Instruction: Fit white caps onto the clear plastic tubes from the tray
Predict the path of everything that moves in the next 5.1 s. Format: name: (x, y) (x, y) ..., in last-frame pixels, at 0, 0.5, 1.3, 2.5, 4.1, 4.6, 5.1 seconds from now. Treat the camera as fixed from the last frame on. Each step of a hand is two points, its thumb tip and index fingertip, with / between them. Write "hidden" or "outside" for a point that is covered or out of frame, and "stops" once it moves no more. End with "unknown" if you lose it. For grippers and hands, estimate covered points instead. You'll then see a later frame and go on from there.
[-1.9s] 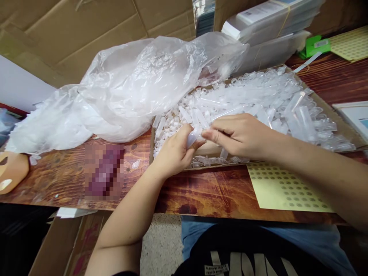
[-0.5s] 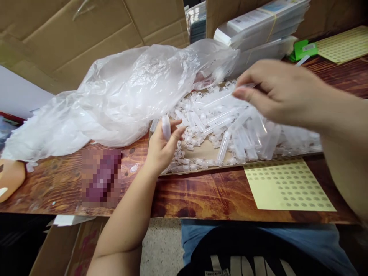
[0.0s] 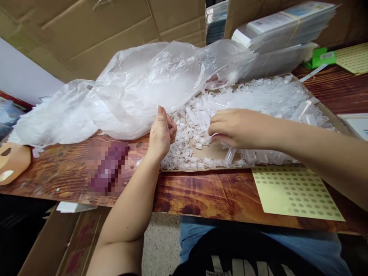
clear plastic tube: (176, 125) (173, 128) (166, 124) (202, 134) hidden hidden (203, 144)
left hand: (161, 97)/(171, 122) (178, 110)/(178, 127) (162, 100)/(172, 123) (210, 141)/(198, 146) (214, 145)/(200, 140) (216, 146)/(206, 136) (208, 149)/(196, 151)
right hand: (215, 133)/(215, 137) (217, 143)/(218, 144) (199, 139)/(192, 144) (213, 120)/(211, 121) unknown

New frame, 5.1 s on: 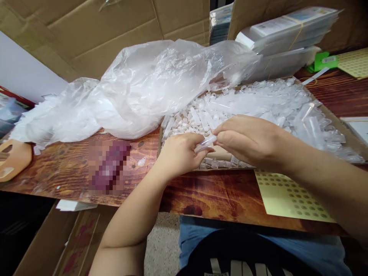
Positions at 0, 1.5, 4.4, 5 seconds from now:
left hand: (211, 149)/(198, 151) (199, 149)/(197, 150) (179, 114)/(171, 94) (190, 109)/(188, 110)
right hand: (217, 143)/(222, 152) (212, 143)/(215, 149) (208, 146)/(203, 149) (194, 139)/(194, 141)

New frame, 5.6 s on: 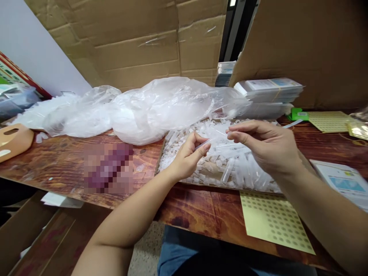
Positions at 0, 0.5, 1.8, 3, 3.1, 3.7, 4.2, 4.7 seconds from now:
clear plastic tube: (201, 145) (213, 149) (217, 151) (216, 154) (220, 155) hidden hidden hidden
left hand: (213, 144)/(205, 146) (219, 151)/(207, 153) (217, 153)/(206, 153) (220, 161)/(211, 161) (220, 161)/(212, 162) (176, 138)/(173, 133) (174, 138)/(173, 134) (206, 140)/(198, 141)
right hand: (226, 135)/(228, 134) (223, 146)/(223, 147) (223, 148)/(224, 157) (222, 151)/(224, 160) (221, 147)/(230, 162) (251, 130)/(256, 127) (205, 161)/(202, 168) (207, 159)/(204, 163)

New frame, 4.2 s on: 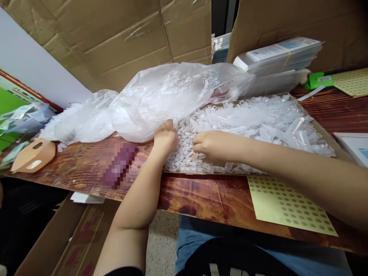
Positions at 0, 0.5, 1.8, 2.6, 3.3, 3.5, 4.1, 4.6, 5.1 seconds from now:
clear plastic tube: hidden (188, 126) (196, 131) (197, 133) (198, 137) (202, 137) (207, 143) hidden hidden
left hand: (174, 131)/(173, 127) (202, 128)/(196, 131) (207, 133)/(198, 138) (205, 137)/(200, 140) (205, 141)/(200, 141) (206, 142)/(201, 144) (211, 146)/(204, 144) (172, 115)/(179, 130) (179, 112)/(177, 121)
right hand: (206, 150)/(204, 157) (206, 148)/(205, 152) (210, 143)/(213, 148) (221, 142)/(221, 145) (210, 147)/(217, 147) (212, 145)/(218, 151) (211, 142)/(224, 151) (268, 117)/(267, 104) (206, 146)/(205, 150)

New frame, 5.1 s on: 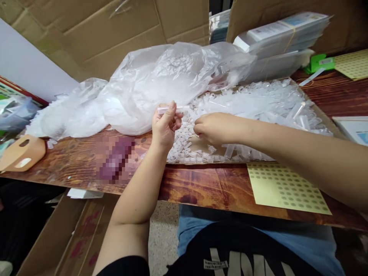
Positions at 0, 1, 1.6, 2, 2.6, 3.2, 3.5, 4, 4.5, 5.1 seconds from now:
clear plastic tube: (171, 110) (193, 117) (203, 125) (198, 129) (190, 114) (201, 119) (205, 122) (206, 121) (201, 126) (267, 84)
left hand: (175, 99)/(172, 109) (195, 117)/(186, 119) (208, 127)/(192, 126) (212, 127)/(194, 128) (196, 113)/(181, 120) (202, 116)/(187, 123) (206, 119)/(191, 126) (207, 120)/(192, 126) (213, 127)/(195, 130) (183, 126)/(184, 124)
right hand: (204, 135)/(203, 139) (210, 114)/(218, 111) (217, 125)/(224, 128) (213, 127)/(225, 137) (212, 134)/(205, 137) (210, 119)/(211, 119) (210, 118)/(215, 124) (210, 119)/(219, 126) (207, 119)/(217, 129) (252, 90)/(258, 90)

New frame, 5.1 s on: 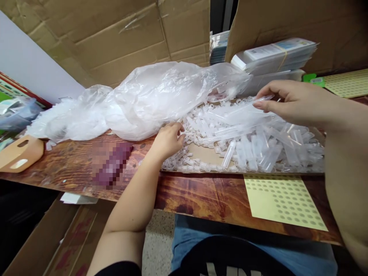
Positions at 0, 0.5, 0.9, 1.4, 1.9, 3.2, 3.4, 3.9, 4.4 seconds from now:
clear plastic tube: hidden hidden hidden hidden (202, 134) (201, 184) (200, 182) (199, 184) (181, 176)
left hand: (183, 135)/(184, 133) (182, 132)/(191, 123) (191, 125)/(193, 123) (184, 126)/(189, 124) (205, 137)/(189, 134) (207, 185)/(201, 182) (200, 185)/(195, 181) (201, 185)/(196, 183) (182, 176)/(178, 178)
right hand: (249, 104)/(255, 104) (225, 124)/(226, 123) (193, 143)/(190, 149) (192, 148)/(189, 148) (232, 134)/(231, 135) (228, 179)/(226, 198) (217, 178)/(220, 186) (216, 180)/(225, 191) (203, 163)/(200, 163)

